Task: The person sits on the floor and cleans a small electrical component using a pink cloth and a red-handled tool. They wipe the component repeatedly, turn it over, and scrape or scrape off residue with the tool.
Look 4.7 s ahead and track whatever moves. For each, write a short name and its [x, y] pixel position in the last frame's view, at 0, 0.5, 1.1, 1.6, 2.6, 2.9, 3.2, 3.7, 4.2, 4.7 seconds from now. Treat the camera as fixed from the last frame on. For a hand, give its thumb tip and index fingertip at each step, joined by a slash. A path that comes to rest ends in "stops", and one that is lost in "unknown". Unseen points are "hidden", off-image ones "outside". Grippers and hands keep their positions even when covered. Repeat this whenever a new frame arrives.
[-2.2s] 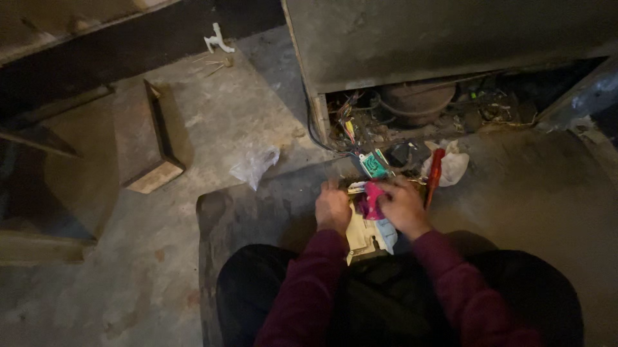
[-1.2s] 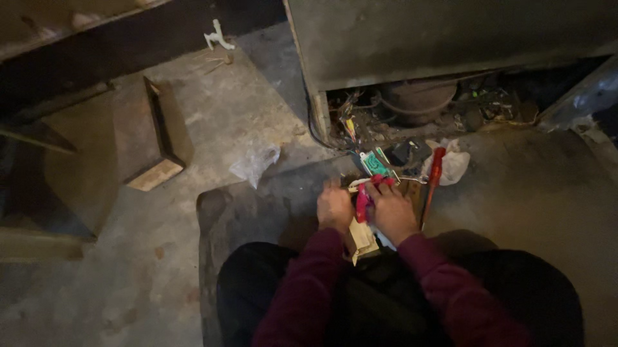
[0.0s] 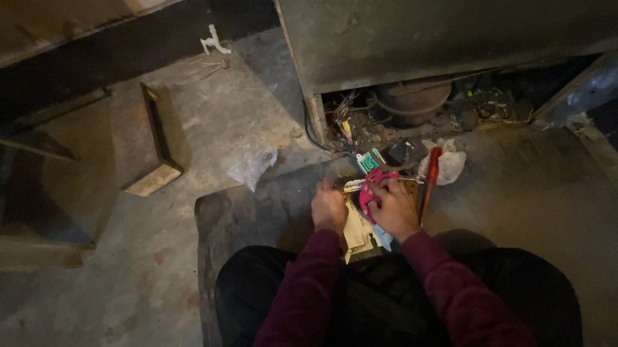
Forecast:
pink cloth: [372, 192] [396, 186] [404, 189] [418, 210] [418, 210] [391, 200] [391, 201] [364, 173] [357, 146] [345, 120]
stained white plastic cover: [361, 226] [322, 194] [308, 193] [279, 216] [276, 212] stops
green circuit board in white housing: [371, 164] [371, 164] [371, 164] [371, 164] [351, 182] [339, 178] [326, 168] [314, 171] [308, 165] [301, 169]
left hand: [340, 204]/[339, 199] [297, 188]/[290, 191] [344, 196]/[339, 187] [323, 197]/[312, 190] [354, 173]/[345, 172] [351, 182]/[326, 172] [329, 188]/[316, 169] [354, 175]/[356, 161] [339, 172]/[335, 165] [339, 168]/[331, 160]
right hand: [371, 204]/[371, 184] [400, 190]/[410, 185] [404, 197]/[423, 187] [370, 197]/[400, 169] [352, 210]/[356, 197] [382, 214]/[403, 193] [389, 219]/[405, 202] [373, 201]/[378, 183] [375, 171]/[378, 154] [345, 142]/[340, 129]

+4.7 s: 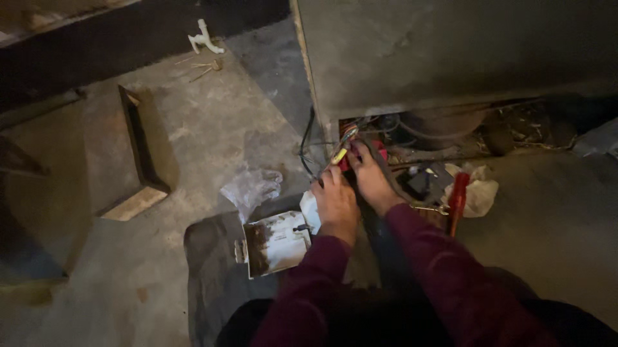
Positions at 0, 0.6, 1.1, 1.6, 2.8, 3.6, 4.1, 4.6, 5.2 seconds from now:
pink cloth: [367, 154] [348, 164] [374, 140] [363, 136] [371, 141] [383, 132] [387, 138] [390, 144] [361, 160]
right hand: [354, 162]/[348, 148] [356, 163]/[359, 163] [361, 159]/[357, 144] [356, 146]/[359, 147] [361, 167]/[355, 150] [363, 148]/[363, 143] [359, 172]/[361, 173] [367, 174]/[373, 175] [376, 188]/[362, 171]

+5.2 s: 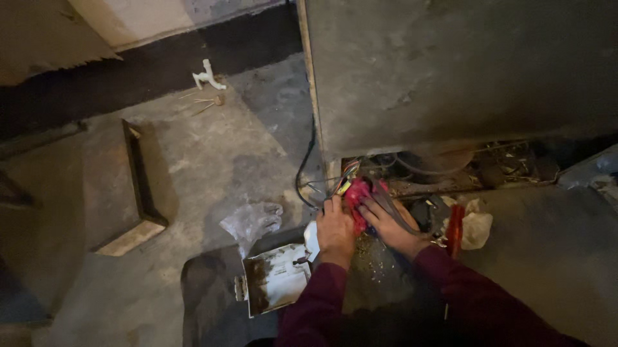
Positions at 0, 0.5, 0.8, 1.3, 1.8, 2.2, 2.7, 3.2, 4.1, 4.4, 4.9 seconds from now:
pink cloth: [360, 198] [362, 190] [372, 196] [385, 208] [378, 199] [365, 197] [374, 202] [400, 198] [361, 198] [365, 196] [363, 192]
right hand: [374, 220]/[359, 203] [363, 209]/[362, 203] [378, 207]/[380, 201] [406, 205]/[409, 196] [382, 211]/[393, 208] [373, 215]/[367, 201] [387, 206]/[388, 197] [414, 194]/[420, 192] [366, 209]/[356, 193] [367, 211]/[370, 195] [364, 211]/[359, 198]

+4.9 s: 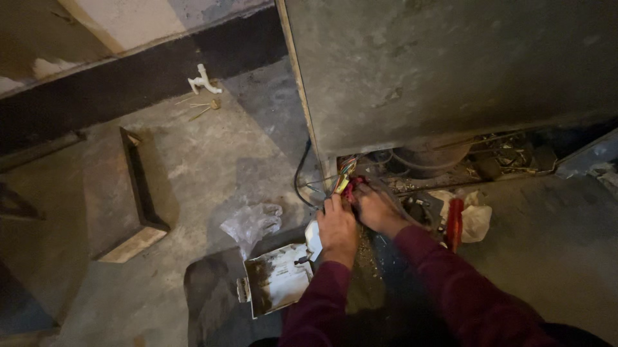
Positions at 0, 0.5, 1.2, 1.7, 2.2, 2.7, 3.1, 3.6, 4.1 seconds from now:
pink cloth: [354, 187] [365, 192] [370, 206] [404, 276] [389, 320] stops
green circuit board in white housing: [313, 239] [314, 235] [315, 238] [330, 243] stops
black relay box with white socket: [423, 209] [423, 209] [423, 209] [423, 209] [423, 209] [405, 236] [398, 240] [405, 233] [393, 230]
left hand: [347, 217]/[342, 207] [352, 221]/[344, 202] [352, 212]/[343, 206] [378, 242]/[366, 216] [395, 255]/[402, 217] [369, 244]/[356, 236] [378, 247]/[363, 223] [402, 242]/[388, 210] [383, 224]/[370, 211]
right hand: [362, 206]/[357, 194] [368, 209]/[369, 197] [364, 224]/[362, 199] [393, 261]/[400, 245] [420, 217]/[437, 195] [398, 246]/[407, 218] [394, 254]/[407, 212] [405, 228]/[409, 223] [419, 222]/[406, 216]

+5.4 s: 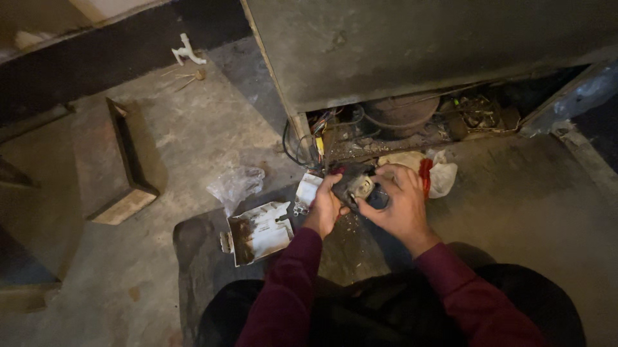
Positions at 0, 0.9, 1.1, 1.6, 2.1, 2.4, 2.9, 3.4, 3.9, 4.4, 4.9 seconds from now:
black relay box with white socket: [362, 189] [350, 187] [351, 185] [351, 190] [359, 192] [357, 191] [348, 189] [352, 193] stops
left hand: [337, 175]/[349, 174] [325, 171]/[349, 185] [320, 172]/[335, 174] [343, 202]/[335, 182] [347, 212]/[352, 182] [350, 216]/[353, 184] [344, 208]/[336, 178] [354, 210]/[343, 186] [361, 208]/[346, 184] [357, 206]/[344, 180] [357, 205]/[346, 180]
right hand: [362, 201]/[373, 178] [364, 190]/[367, 174] [365, 189]/[371, 171] [364, 192]/[368, 176] [367, 191]/[370, 172] [364, 195]/[365, 176] [367, 190]/[365, 182] [371, 187]/[367, 183] [373, 185]/[368, 177] [372, 188]/[366, 175] [373, 191]/[367, 170]

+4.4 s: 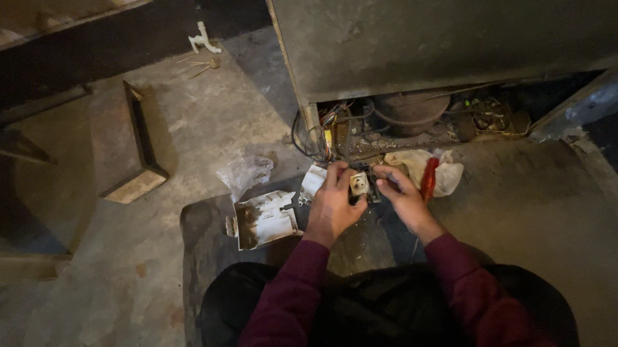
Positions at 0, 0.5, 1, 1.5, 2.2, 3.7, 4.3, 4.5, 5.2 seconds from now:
black relay box with white socket: [361, 183] [361, 182] [366, 185] [370, 182] [368, 172] [380, 177] [374, 177] [374, 178] [381, 179]
left hand: [363, 197]/[352, 172] [363, 196]/[354, 171] [365, 197]/[356, 171] [361, 186]/[349, 157] [348, 171]/[345, 159] [379, 194]/[360, 169] [369, 187]/[353, 168] [362, 180]/[353, 168] [382, 200]/[366, 187]
right hand: [379, 182]/[374, 169] [380, 185]/[375, 163] [373, 201]/[366, 174] [370, 197]/[371, 169] [386, 189]/[387, 158] [401, 175]/[386, 173] [395, 180]/[385, 167] [400, 173]/[383, 167] [399, 180]/[388, 168]

